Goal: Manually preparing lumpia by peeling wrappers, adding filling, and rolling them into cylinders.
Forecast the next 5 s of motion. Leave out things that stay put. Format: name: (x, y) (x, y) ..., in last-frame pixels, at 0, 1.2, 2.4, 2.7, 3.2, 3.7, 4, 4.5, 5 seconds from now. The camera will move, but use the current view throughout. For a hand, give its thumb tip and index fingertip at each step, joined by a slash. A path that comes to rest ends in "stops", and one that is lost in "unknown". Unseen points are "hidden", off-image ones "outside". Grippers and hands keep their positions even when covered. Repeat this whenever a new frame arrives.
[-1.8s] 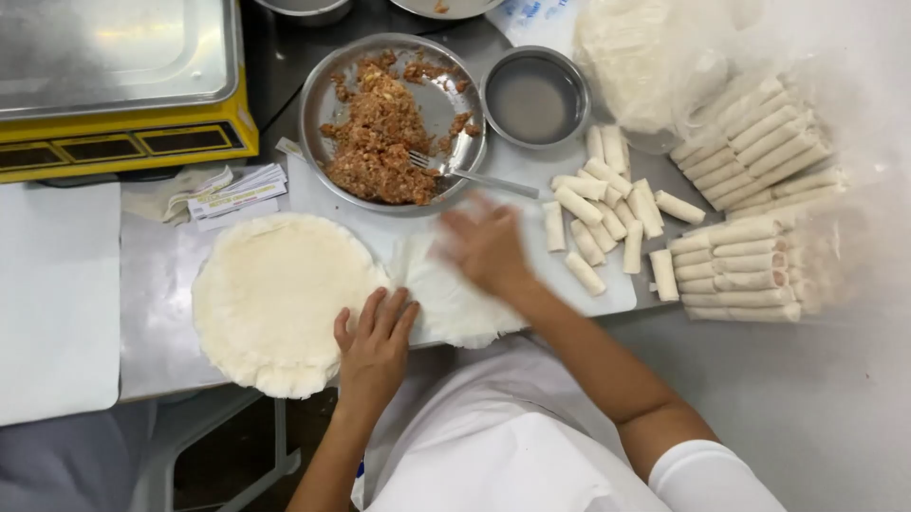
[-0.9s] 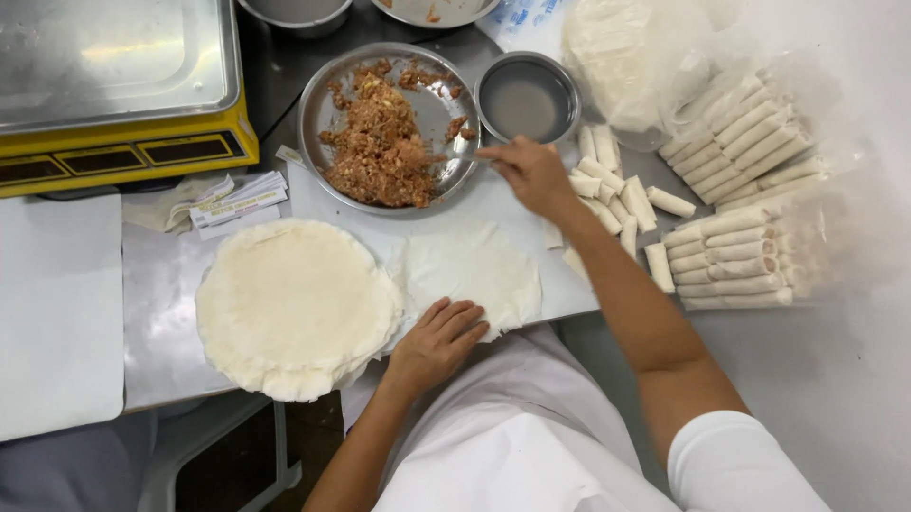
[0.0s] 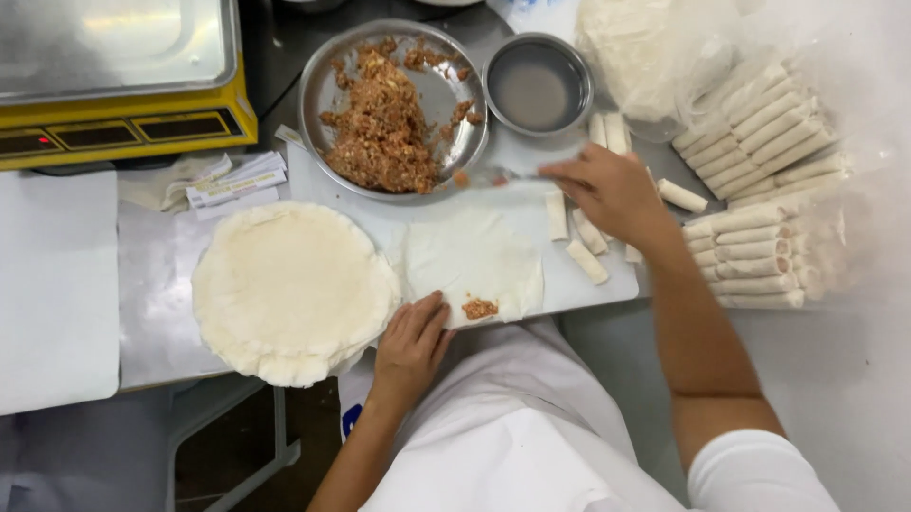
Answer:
metal fork: (524, 178) (472, 153) stops
left hand: (452, 330)/(448, 309) (466, 300)/(464, 283) (460, 307)/(461, 272) (467, 294)/(466, 279) (455, 320)/(468, 296) (455, 327)/(467, 299) (455, 326)/(465, 303) (454, 325)/(468, 296) (451, 293)/(449, 287)
right hand: (559, 179)/(542, 172) (483, 296)/(483, 283) (474, 312)/(460, 284) (487, 289)/(475, 278) (468, 297)/(457, 240) (461, 255)/(461, 199) (467, 284)/(464, 235) (461, 268)/(458, 210) (472, 299)/(473, 292)

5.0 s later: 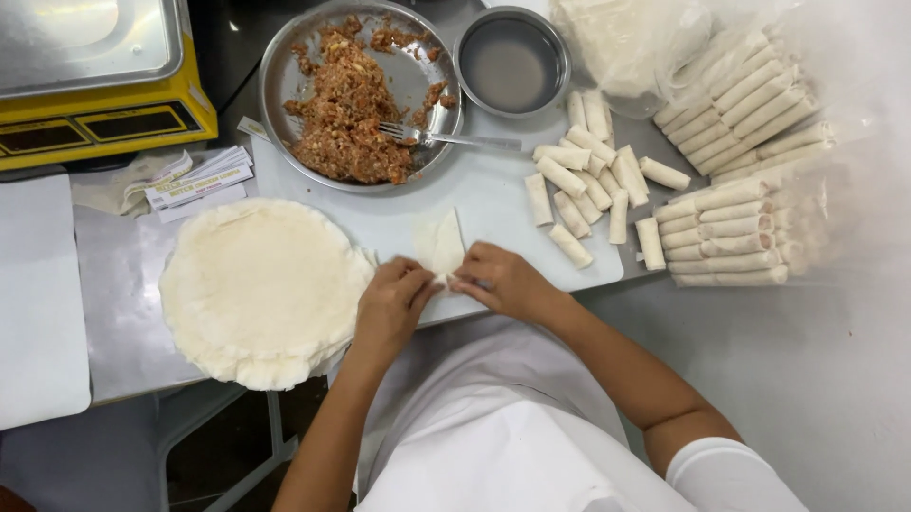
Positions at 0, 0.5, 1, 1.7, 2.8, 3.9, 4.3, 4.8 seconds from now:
lumpia wrapper: (441, 253) (440, 249) (446, 262) (438, 229) (579, 235) stops
thin bunch of lumpia wrappers: hidden hidden hidden hidden (278, 287) (304, 277) (373, 275) (405, 284)
left hand: (434, 284)/(431, 277) (431, 247)/(427, 247) (437, 278)/(439, 267) (426, 247)/(431, 229) (355, 322)/(330, 286) (347, 318)/(359, 311) (422, 303)/(410, 267) (412, 288)/(411, 273)
right hand: (454, 288)/(456, 281) (439, 252)/(438, 242) (450, 279)/(446, 264) (449, 239)/(444, 225) (584, 258)/(595, 226) (416, 332)/(407, 299) (439, 295)/(439, 297) (453, 297)/(452, 278)

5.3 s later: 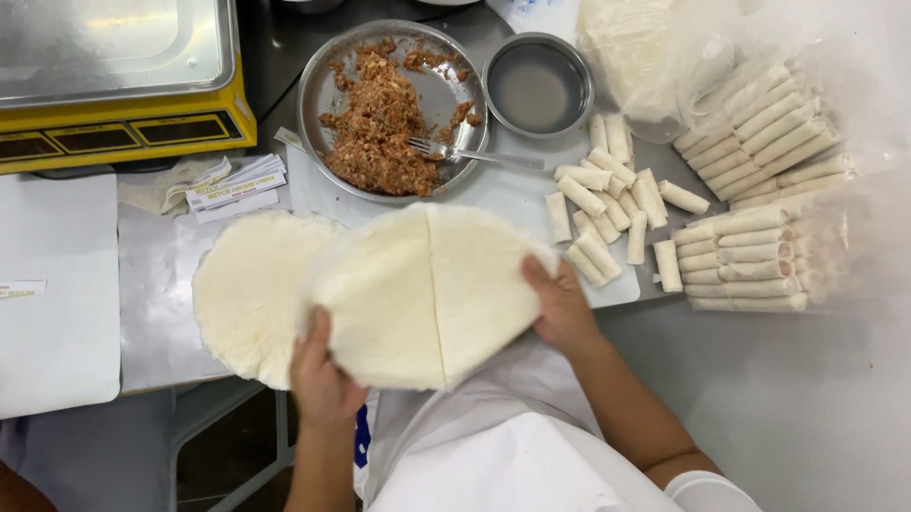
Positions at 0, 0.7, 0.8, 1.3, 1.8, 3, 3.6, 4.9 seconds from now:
thin bunch of lumpia wrappers: (448, 294) (524, 274) (492, 271) (491, 273) (485, 285) (430, 299) (425, 313) (282, 295)
lumpia wrapper: hidden hidden hidden hidden hidden (445, 266) (465, 282) (491, 284)
left hand: (320, 310)/(346, 283) (328, 323)/(308, 301) (444, 326)/(430, 301) (426, 314)/(428, 313) (437, 299)/(446, 297) (418, 298)/(389, 265) (366, 300)/(370, 301) (268, 278)/(190, 255)
right hand: (525, 260)/(519, 244) (491, 291)/(497, 261) (448, 307)/(443, 279) (461, 291)/(459, 289) (459, 291)/(469, 261) (457, 300)/(439, 296) (507, 255)/(505, 260) (520, 275)/(509, 267)

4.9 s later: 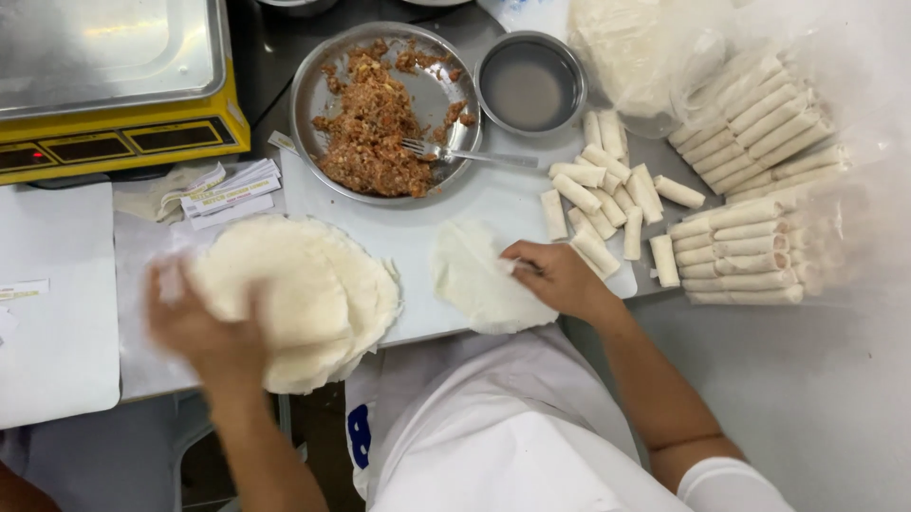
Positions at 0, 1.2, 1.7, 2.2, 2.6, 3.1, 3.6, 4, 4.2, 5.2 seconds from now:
metal fork: (467, 155) (467, 155) (462, 153) (493, 161) (535, 252) (517, 278) (467, 157) stops
lumpia wrapper: (487, 280) (448, 272) (455, 263) (459, 260) (459, 264) (462, 264) (459, 250) (455, 253) (458, 257) (458, 248)
left hand: (262, 279)/(183, 258) (451, 324)/(453, 322) (482, 321)/(486, 314) (476, 323)/(483, 318) (475, 324)/(484, 318) (476, 332)/(482, 328) (458, 278)/(453, 248) (458, 291)/(455, 280) (440, 294)/(441, 289) (458, 291)/(464, 266)
right hand: (515, 271)/(504, 263) (447, 207)/(457, 207) (480, 153)/(468, 147) (525, 169)/(509, 160) (574, 246)/(555, 248) (549, 275)/(533, 274) (461, 230)/(451, 205) (475, 285)/(470, 275) (494, 281)/(490, 276) (474, 292)/(462, 274)

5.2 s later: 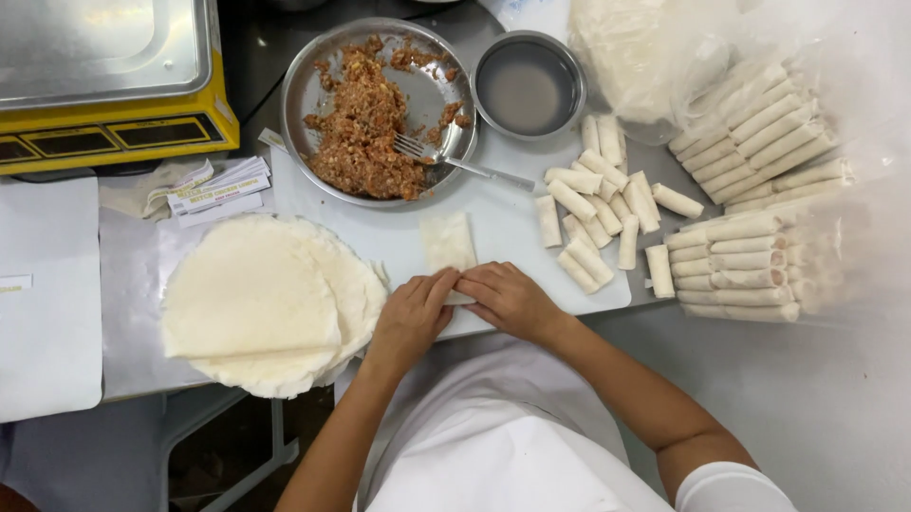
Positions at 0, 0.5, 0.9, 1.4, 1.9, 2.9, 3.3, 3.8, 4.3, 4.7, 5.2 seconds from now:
thin bunch of lumpia wrappers: (252, 293) (252, 293) (252, 293) (252, 293) (252, 293) (252, 293) (252, 293) (258, 296) (451, 333) (461, 298) (484, 293)
lumpia wrapper: (450, 256) (453, 284) (451, 292) (451, 273) (454, 272) (449, 258) (488, 292) (605, 243) (601, 248) stops
left hand: (450, 299)/(455, 274) (443, 338)/(459, 322) (440, 336)/(457, 309) (450, 315)/(454, 302) (450, 295)/(455, 282) (438, 281)/(445, 259) (476, 298)/(488, 273) (338, 308)/(307, 279) (395, 339)/(417, 337) (400, 326)/(402, 300) (419, 332)/(432, 324)
right hand: (465, 302)/(453, 283) (440, 292)/(430, 222) (472, 281)/(477, 235) (457, 314)/(454, 302) (456, 296)/(457, 273) (460, 272)/(453, 251) (489, 305)/(491, 284) (618, 262)/(624, 232) (473, 298)/(480, 247) (525, 280)/(525, 243) (443, 322)/(439, 308)

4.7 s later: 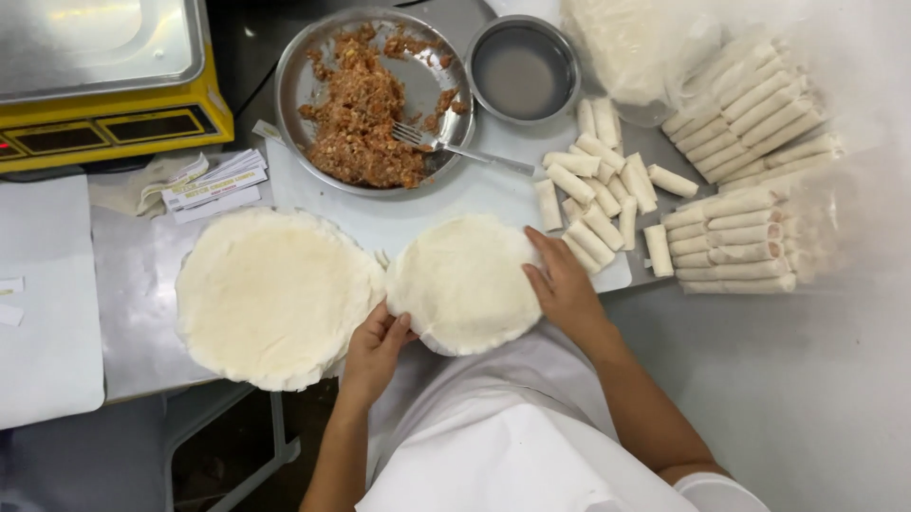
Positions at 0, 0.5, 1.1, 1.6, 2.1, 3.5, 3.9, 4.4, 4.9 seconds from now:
thin bunch of lumpia wrappers: (464, 284) (487, 278) (478, 283) (462, 303) (452, 303) (376, 310) (279, 297) (268, 297) (268, 297)
lumpia wrapper: hidden hidden hidden hidden hidden (479, 289) (484, 280) (479, 232) (479, 235)
left hand: (405, 315)/(405, 289) (425, 319)/(439, 311) (444, 323)/(432, 308) (420, 298)/(415, 291) (400, 316)/(410, 313) (314, 304)/(340, 321) (246, 297)/(182, 269) (406, 291)/(408, 260) (432, 287)/(427, 277)
right hand: (527, 264)/(526, 228) (448, 309)/(443, 295) (440, 311)/(441, 301) (466, 286)/(458, 280) (458, 277)/(448, 264) (492, 236)/(497, 250) (500, 256)/(501, 253) (442, 292)/(440, 266) (439, 284)/(447, 265)

